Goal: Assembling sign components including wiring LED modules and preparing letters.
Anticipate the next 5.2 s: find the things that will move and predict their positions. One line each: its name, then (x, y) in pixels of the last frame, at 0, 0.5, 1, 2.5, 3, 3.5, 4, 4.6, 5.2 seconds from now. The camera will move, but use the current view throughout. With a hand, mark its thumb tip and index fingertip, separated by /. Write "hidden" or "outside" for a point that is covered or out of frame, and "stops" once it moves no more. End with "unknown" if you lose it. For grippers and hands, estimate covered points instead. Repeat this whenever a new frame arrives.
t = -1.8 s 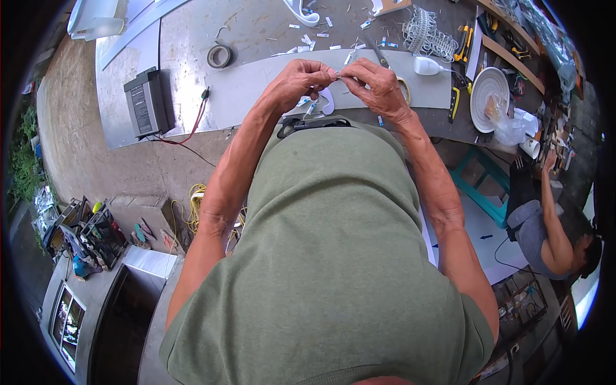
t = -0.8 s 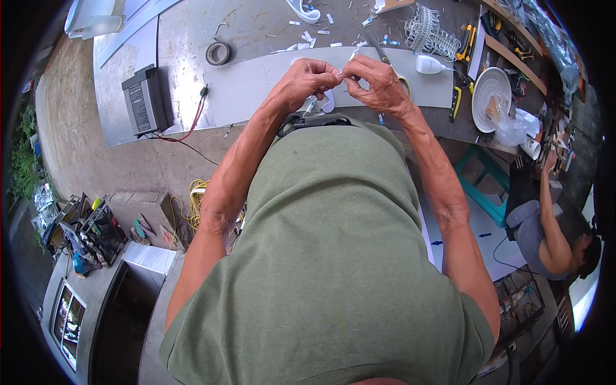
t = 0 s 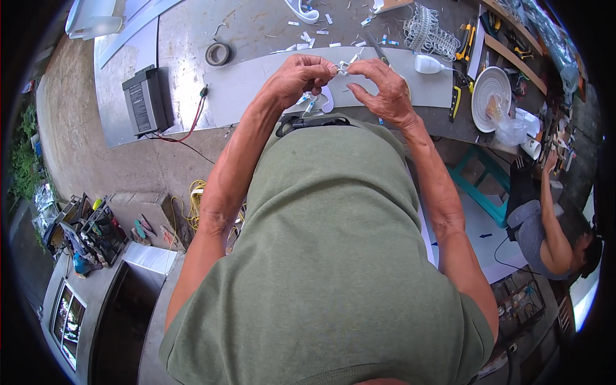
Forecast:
string of white LED modules with wires: (341, 69) (344, 69) (344, 70) (346, 80) (348, 81) (348, 82) (347, 87) stops
left hand: (332, 72)/(333, 75) (337, 71)/(337, 74) (343, 75)/(337, 75) (349, 79)/(343, 76) (351, 83)/(344, 80) (348, 84)/(342, 81) (345, 95)/(340, 93) stops
right hand: (353, 84)/(352, 71) (352, 81)/(354, 74) (353, 80)/(353, 72) (354, 78)/(354, 73) (355, 78)/(357, 74) (356, 82)/(353, 68) (353, 88)/(349, 76) (348, 96)/(344, 77) (349, 93)/(345, 85)

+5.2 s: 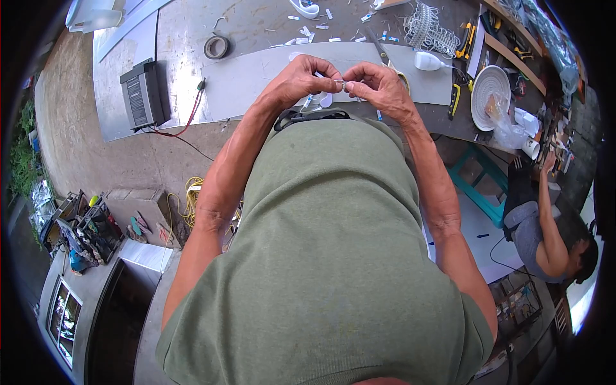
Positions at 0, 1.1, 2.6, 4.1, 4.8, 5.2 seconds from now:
left hand: (341, 89)/(338, 87) (341, 100)/(340, 97) (344, 92)/(343, 88) (351, 89)/(344, 86) (348, 87)/(341, 81) (351, 80)/(345, 73)
right hand: (348, 87)/(344, 80) (351, 91)/(347, 90) (352, 87)/(348, 82) (354, 82)/(353, 79) (353, 79)/(352, 81) (358, 73)/(354, 79)

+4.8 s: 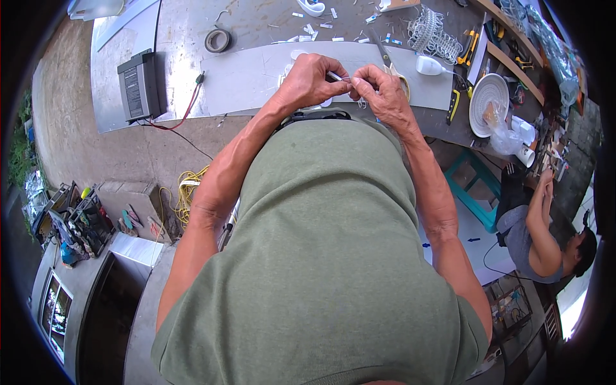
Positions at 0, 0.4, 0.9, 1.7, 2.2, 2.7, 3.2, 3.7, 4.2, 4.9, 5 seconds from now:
left hand: (349, 87)/(342, 81) (353, 81)/(347, 73) (355, 80)/(349, 76) (351, 82)/(347, 83) (351, 91)/(349, 90) (351, 88)/(350, 87) (349, 85)/(348, 85) (352, 89)/(346, 88) (353, 85)/(345, 81) (351, 75)/(351, 76) (354, 77)/(354, 77)
right hand: (355, 80)/(353, 81) (360, 74)/(356, 80) (362, 73)/(357, 79) (363, 81)/(363, 72) (364, 86)/(363, 75) (361, 87)/(359, 82) (360, 87)/(355, 79) (359, 87)/(357, 82) (359, 85)/(360, 80) (363, 81)/(365, 79) (364, 80)/(366, 77)

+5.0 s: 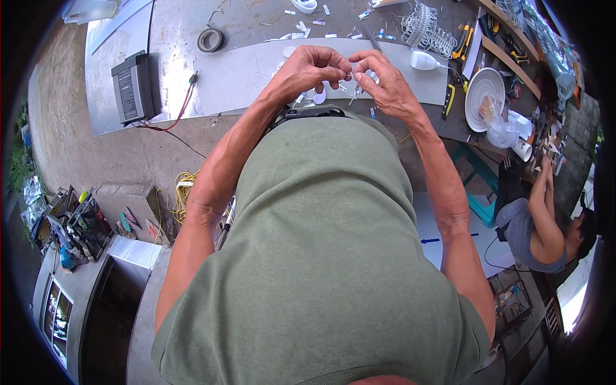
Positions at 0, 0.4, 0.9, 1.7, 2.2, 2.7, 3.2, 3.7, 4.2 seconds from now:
string of white LED modules with wires: (351, 79) (356, 79) (358, 78) (354, 84) (352, 85) (350, 87) (351, 89) (347, 95) (348, 95)
left hand: (347, 73)/(347, 73) (352, 77)/(347, 69) (358, 77)/(352, 71) (351, 83)/(353, 77) (349, 81)/(346, 81) (348, 84)/(346, 86) (348, 88)/(348, 89) (349, 94)/(349, 94) (346, 94)/(347, 94)
right hand: (357, 76)/(359, 73) (359, 72)/(358, 71) (362, 70)/(360, 74) (359, 80)/(357, 85) (360, 85)/(360, 77) (358, 89)/(359, 81) (358, 91)/(355, 80) (358, 97)/(351, 87) (361, 96)/(352, 87)

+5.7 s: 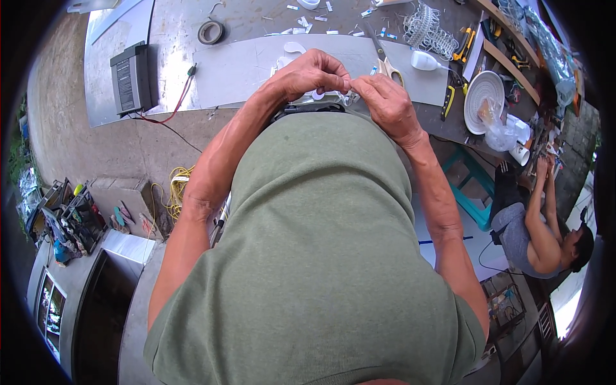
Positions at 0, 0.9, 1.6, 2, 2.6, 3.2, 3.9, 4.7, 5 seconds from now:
string of white LED modules with wires: (348, 91) (354, 89) (353, 83) (352, 83) (352, 85) (355, 84) (350, 85) (350, 86) (354, 80)
left hand: (348, 86)/(347, 86) (351, 82)/(352, 75) (351, 80)/(346, 78) (351, 80)/(346, 79) (348, 80)/(349, 74) (353, 79)/(353, 73) (347, 80)/(348, 81) (349, 78)/(347, 81) (357, 77)/(348, 75)
right hand: (361, 94)/(355, 81) (360, 76)/(358, 83) (363, 84)/(366, 76) (361, 84)/(361, 73) (359, 82)/(359, 80) (362, 78)/(364, 73) (359, 84)/(357, 76) (355, 81)/(360, 77) (362, 72)/(365, 72)

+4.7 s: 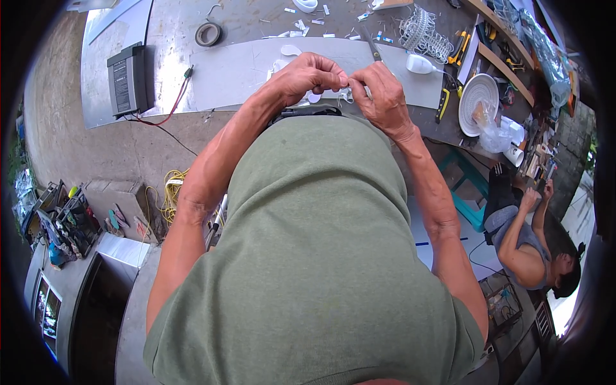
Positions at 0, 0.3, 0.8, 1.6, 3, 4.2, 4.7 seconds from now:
right hand: (352, 84)/(356, 80) (359, 75)/(362, 75) (359, 73)/(356, 79) (358, 82)/(358, 71) stops

